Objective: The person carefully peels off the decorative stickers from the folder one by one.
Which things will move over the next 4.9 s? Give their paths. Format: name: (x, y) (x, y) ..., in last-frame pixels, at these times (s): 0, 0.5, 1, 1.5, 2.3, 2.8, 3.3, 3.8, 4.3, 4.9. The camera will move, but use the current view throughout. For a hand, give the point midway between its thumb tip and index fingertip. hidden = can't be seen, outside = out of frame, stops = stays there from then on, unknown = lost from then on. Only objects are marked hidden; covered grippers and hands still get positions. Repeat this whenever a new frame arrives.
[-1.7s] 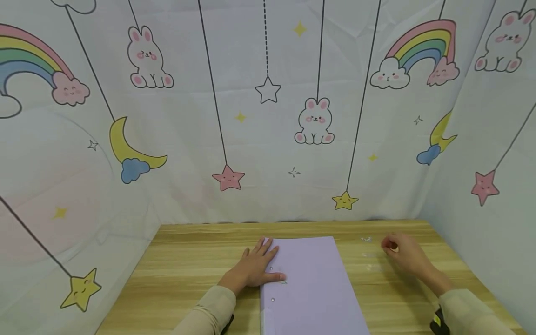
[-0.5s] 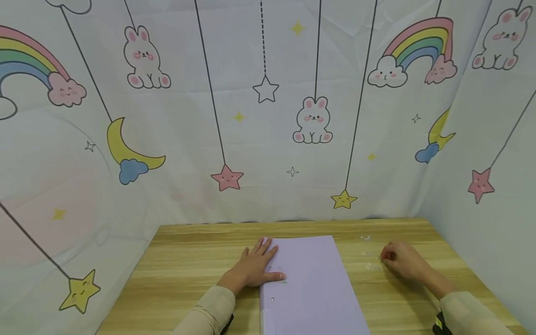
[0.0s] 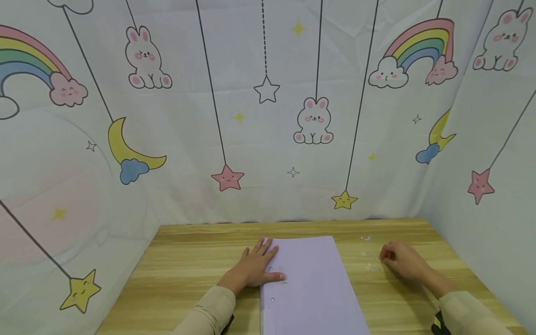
right hand: (376, 258) (375, 258) (374, 253) (371, 243) (361, 243) (345, 243) (328, 246) (311, 246) (293, 254) (279, 269)

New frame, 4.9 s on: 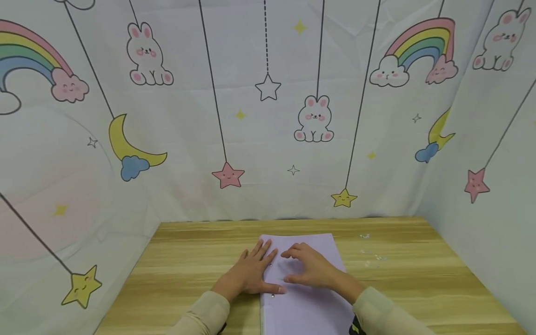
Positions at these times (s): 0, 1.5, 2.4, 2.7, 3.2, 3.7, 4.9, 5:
small green-stemmed flower sticker: (283, 278) (283, 278) (283, 278) (283, 278) (283, 277) (284, 275) (294, 259) (297, 257)
right hand: (278, 266) (278, 277) (280, 277) (280, 276) (280, 276) (282, 275) (291, 259) (293, 256)

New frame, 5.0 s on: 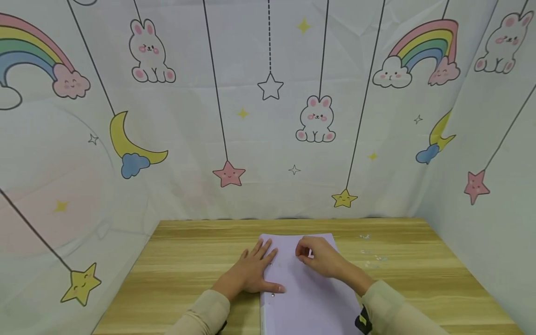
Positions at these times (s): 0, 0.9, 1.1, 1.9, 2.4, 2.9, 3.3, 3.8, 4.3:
small green-stemmed flower sticker: (297, 257) (319, 246) (323, 244) (342, 239) (350, 243) (353, 246) (352, 250) (348, 252) hidden
right hand: (293, 255) (314, 245) (317, 243) (337, 238) (344, 242) (347, 245) (347, 249) (342, 251) (341, 244)

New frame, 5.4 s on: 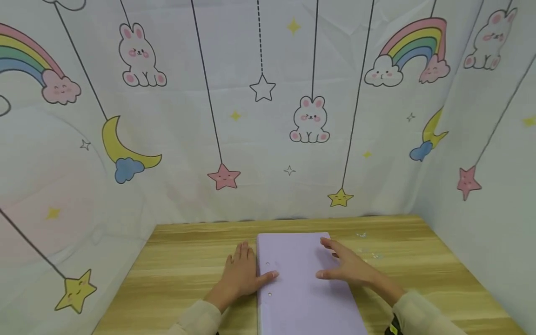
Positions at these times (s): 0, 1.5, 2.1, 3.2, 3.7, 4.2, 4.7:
purple folder: (306, 285) (305, 284) (286, 250) (292, 233) (295, 228) (294, 246) (285, 268)
left hand: (260, 257) (266, 260) (266, 218) (296, 249) (287, 248) (236, 230) (232, 247)
right hand: (313, 253) (295, 275) (302, 227) (339, 211) (336, 224) (339, 244) (329, 269)

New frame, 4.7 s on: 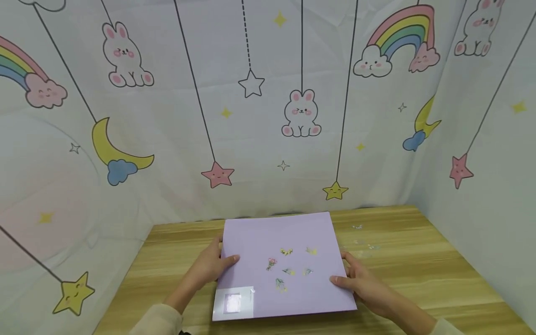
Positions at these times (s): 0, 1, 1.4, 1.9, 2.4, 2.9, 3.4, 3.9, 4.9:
purple folder: (281, 264) (279, 286) stops
left hand: (227, 246) (224, 271) (226, 279) (229, 284) (228, 282) (265, 263) (290, 268) (290, 272) (291, 278)
right hand: (325, 263) (321, 292) (320, 290) (321, 290) (321, 288) (316, 269) (300, 256) (295, 263) (298, 278)

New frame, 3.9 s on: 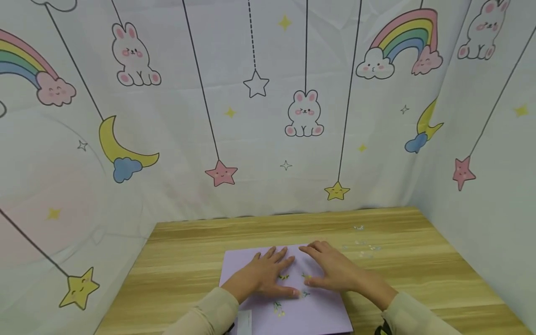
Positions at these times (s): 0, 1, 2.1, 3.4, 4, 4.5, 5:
right hand: (296, 262) (300, 277) stops

